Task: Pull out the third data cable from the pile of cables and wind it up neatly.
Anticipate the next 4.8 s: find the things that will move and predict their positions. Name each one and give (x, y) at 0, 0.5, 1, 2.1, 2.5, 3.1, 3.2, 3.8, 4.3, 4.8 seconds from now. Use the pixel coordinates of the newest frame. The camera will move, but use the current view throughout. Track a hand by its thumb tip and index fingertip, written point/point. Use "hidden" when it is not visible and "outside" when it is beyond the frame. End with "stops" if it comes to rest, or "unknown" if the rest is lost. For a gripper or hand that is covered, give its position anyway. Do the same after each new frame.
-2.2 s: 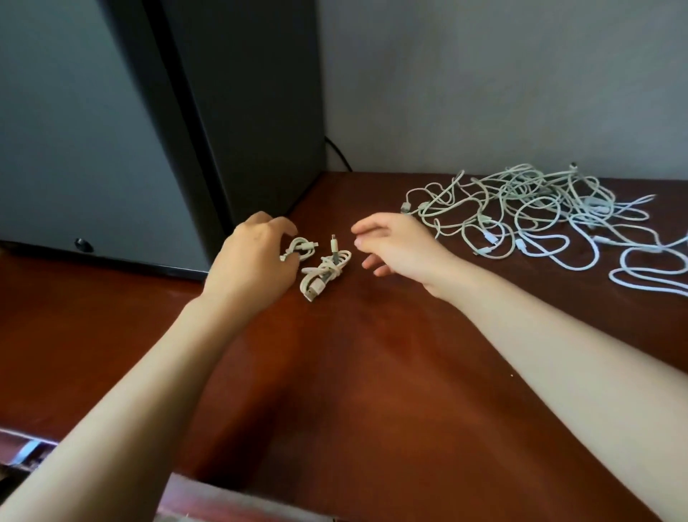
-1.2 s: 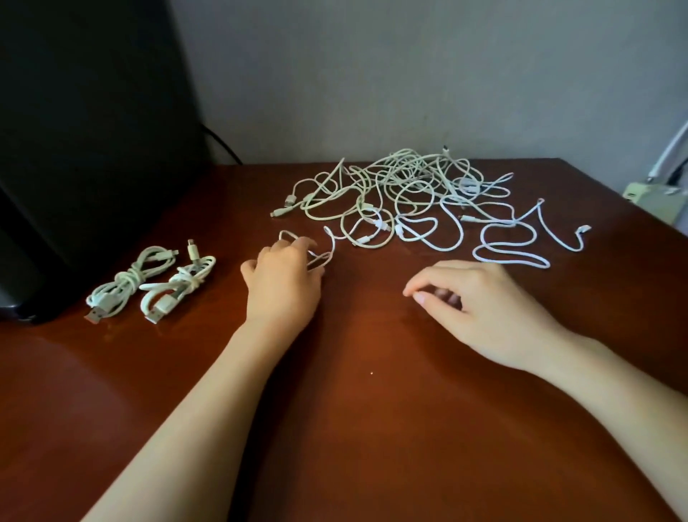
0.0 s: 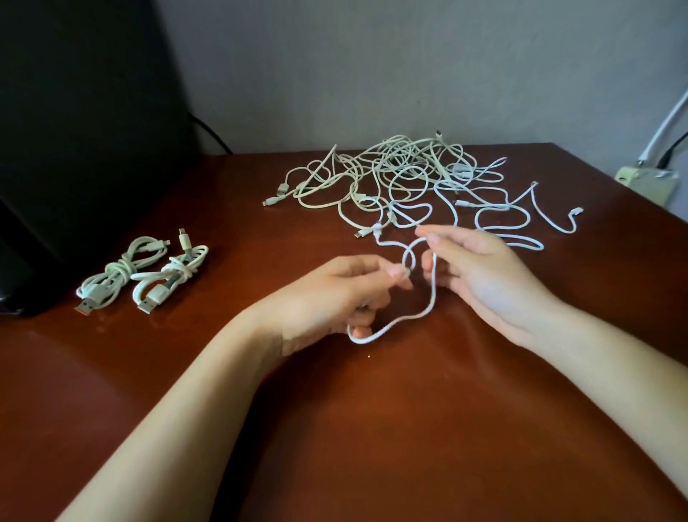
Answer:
short thin white USB cable: (414, 293) (393, 281) (384, 267) (350, 275) (350, 261) (379, 264) (375, 257) (374, 236) (375, 235) (378, 251)
left hand: (416, 278)/(414, 292) (342, 212)/(357, 229) (348, 220)/(365, 230) (316, 228)/(338, 208) (315, 236)/(340, 232) (380, 279)/(397, 285) (375, 268)/(395, 279) (375, 237)/(352, 259) (373, 219)/(411, 248) (395, 252)/(414, 263)
right hand: (424, 238)/(408, 231) (432, 228)/(414, 222) (465, 210)/(460, 209) (408, 281)/(407, 282) (419, 254)/(404, 249) (447, 219)/(434, 213) (447, 218)/(433, 211) (425, 244)/(407, 249) (419, 249)/(406, 242) (390, 282)/(401, 284)

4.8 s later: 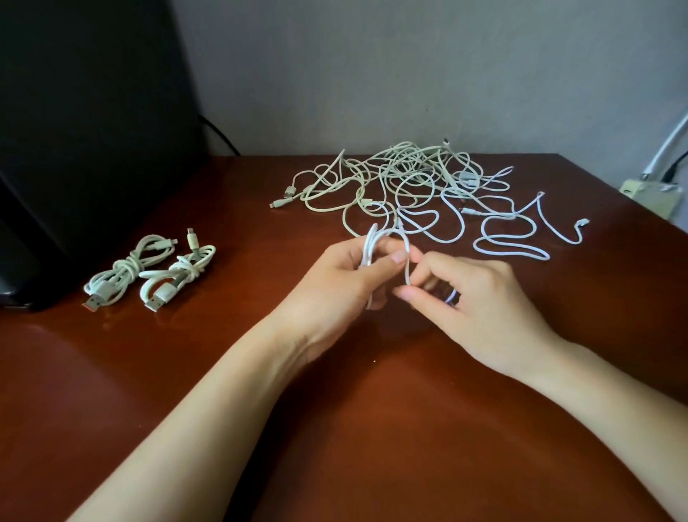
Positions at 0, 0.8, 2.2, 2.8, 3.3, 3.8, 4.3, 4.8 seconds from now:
short thin white USB cable: (387, 256) (335, 241) (389, 276) (384, 270) (384, 273) (389, 274) (409, 317) (393, 283)
left hand: (404, 258)/(423, 269) (323, 194)/(329, 202) (415, 296)/(422, 301) (421, 275)/(398, 299) (430, 284)/(404, 294) (393, 247)/(370, 315) (438, 360)/(393, 357) (385, 256)/(381, 303)
right hand: (398, 288)/(409, 290) (409, 275)/(398, 261) (415, 254)/(422, 257) (416, 257)/(412, 251) (415, 259)/(404, 246) (408, 253)/(399, 241) (406, 341)/(383, 291) (403, 300)/(411, 291)

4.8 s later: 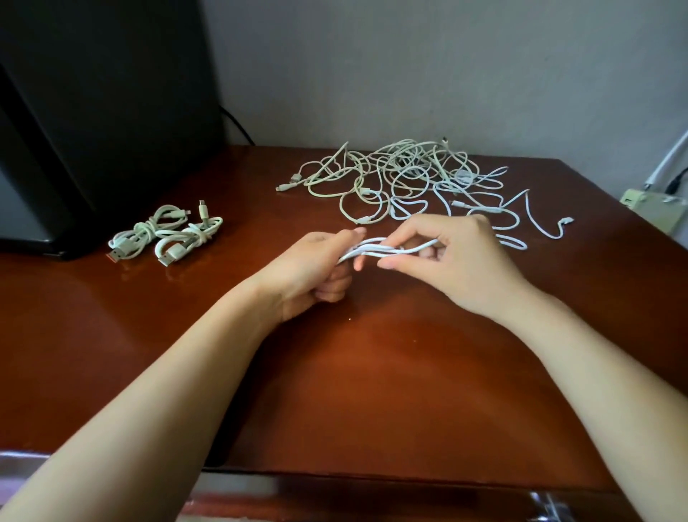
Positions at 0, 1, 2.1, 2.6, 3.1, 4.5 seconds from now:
short thin white USB cable: (371, 250) (360, 226) (399, 270) (354, 224) (361, 248) (381, 226)
left hand: (368, 228)/(359, 266) (345, 199)/(349, 249) (386, 231)/(375, 285) (326, 199)/(338, 247) (336, 206)/(326, 256) (388, 230)/(384, 244)
right hand: (379, 265)/(384, 255) (385, 237)/(384, 249) (406, 215)/(401, 230) (368, 255)/(366, 273) (362, 269)/(374, 275) (394, 217)/(385, 234)

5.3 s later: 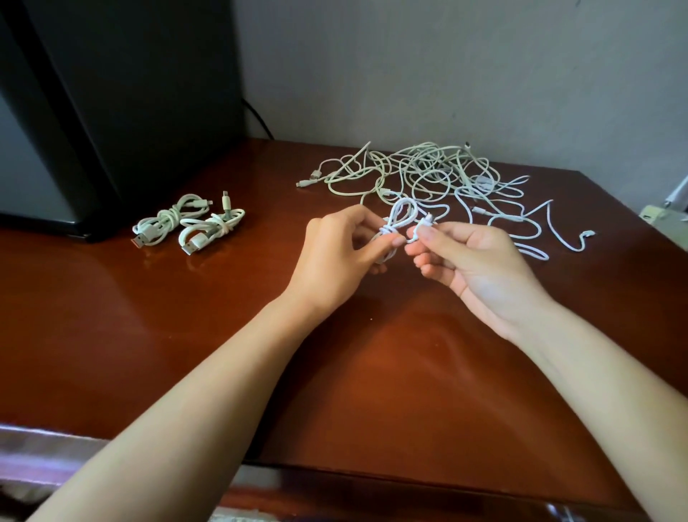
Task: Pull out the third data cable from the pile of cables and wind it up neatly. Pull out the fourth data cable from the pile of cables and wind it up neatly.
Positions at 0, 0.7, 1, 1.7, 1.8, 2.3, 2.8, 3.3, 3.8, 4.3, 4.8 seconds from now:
short thin white USB cable: (397, 226) (407, 243) (413, 243) (415, 241) (416, 243) (413, 250) (417, 241) (382, 225) (294, 219) (262, 224) (252, 236)
left hand: (403, 235)/(390, 235) (412, 256)/(396, 246) (416, 256)/(402, 251) (418, 249)/(401, 252) (420, 251)/(404, 254) (419, 254)/(403, 256) (418, 262)/(418, 247) (372, 233)/(381, 219) (275, 218)/(282, 225) (238, 216)/(232, 220) (333, 205)/(327, 203)
right hand: (417, 230)/(406, 235) (417, 228)/(416, 249) (422, 228)/(418, 218) (421, 237)/(411, 215) (424, 235)/(412, 219) (413, 240)/(400, 226) (427, 224)/(419, 212) (400, 249)/(399, 208) (299, 248)/(294, 209) (262, 255)/(250, 222) (358, 257)/(345, 232)

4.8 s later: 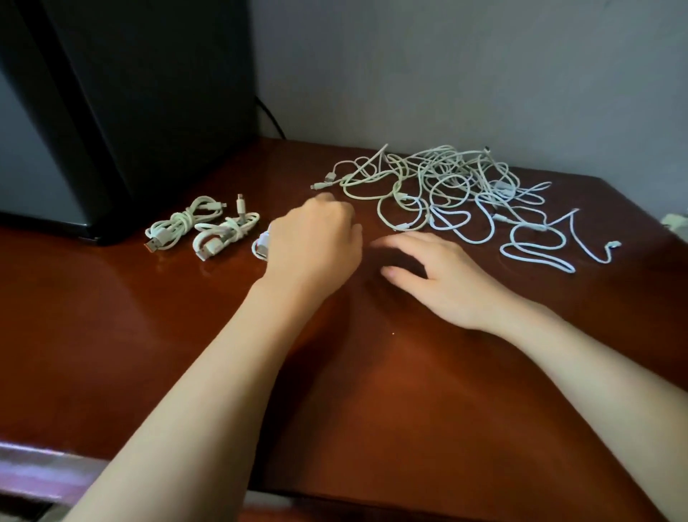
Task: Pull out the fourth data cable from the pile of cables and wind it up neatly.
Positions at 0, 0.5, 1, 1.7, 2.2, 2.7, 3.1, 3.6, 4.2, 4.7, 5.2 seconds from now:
long thick white data cable: (501, 234) (501, 234) (498, 242) (475, 271) (467, 272) (453, 271) (473, 260) (452, 272) (442, 278) (459, 271) (451, 267)
left hand: (356, 212)/(348, 209) (472, 242)/(471, 234) (469, 245)/(476, 235) (454, 265)/(458, 250) (436, 247)/(445, 222) (406, 213)/(407, 219) (370, 192)/(395, 193) (351, 183)/(376, 200) (381, 192)/(397, 208) (391, 180)/(406, 193) (384, 185)/(401, 200)
right hand: (380, 268)/(366, 241) (522, 249)/(540, 206) (483, 263)/(487, 255) (514, 231)/(529, 203) (491, 227)/(474, 205) (477, 242)/(465, 242) (557, 198)/(542, 208) (531, 215)/(515, 239) (452, 262)/(446, 246) (472, 238)/(460, 226) (489, 275)/(485, 271)

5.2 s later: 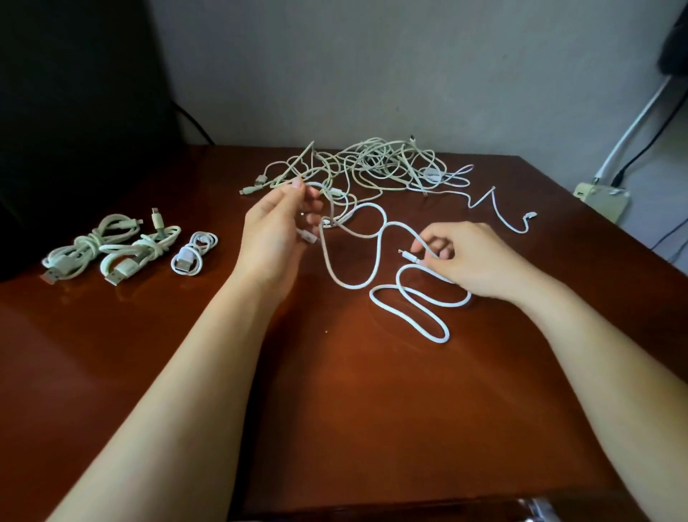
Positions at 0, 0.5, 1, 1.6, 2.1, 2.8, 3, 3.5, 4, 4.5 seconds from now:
long thick white data cable: (382, 256) (391, 259) (396, 256) (386, 237) (395, 278) (404, 250) (401, 248) (408, 264) (386, 259) (403, 242)
left hand: (301, 183)/(317, 196) (341, 172)/(317, 134) (368, 197)/(379, 207) (347, 217)/(360, 209) (392, 177)/(426, 190) (357, 178)/(380, 177) (374, 191)/(382, 171) (388, 215)/(414, 200) (372, 192)/(371, 181) (344, 171)/(355, 160)
right hand: (418, 260)/(412, 256) (421, 218)/(413, 207) (421, 199)/(416, 177) (443, 170)/(432, 174) (421, 190)/(412, 192) (485, 156)/(471, 145) (452, 180)/(438, 175) (412, 204)/(403, 207) (386, 237)/(393, 253) (460, 180)/(461, 215)

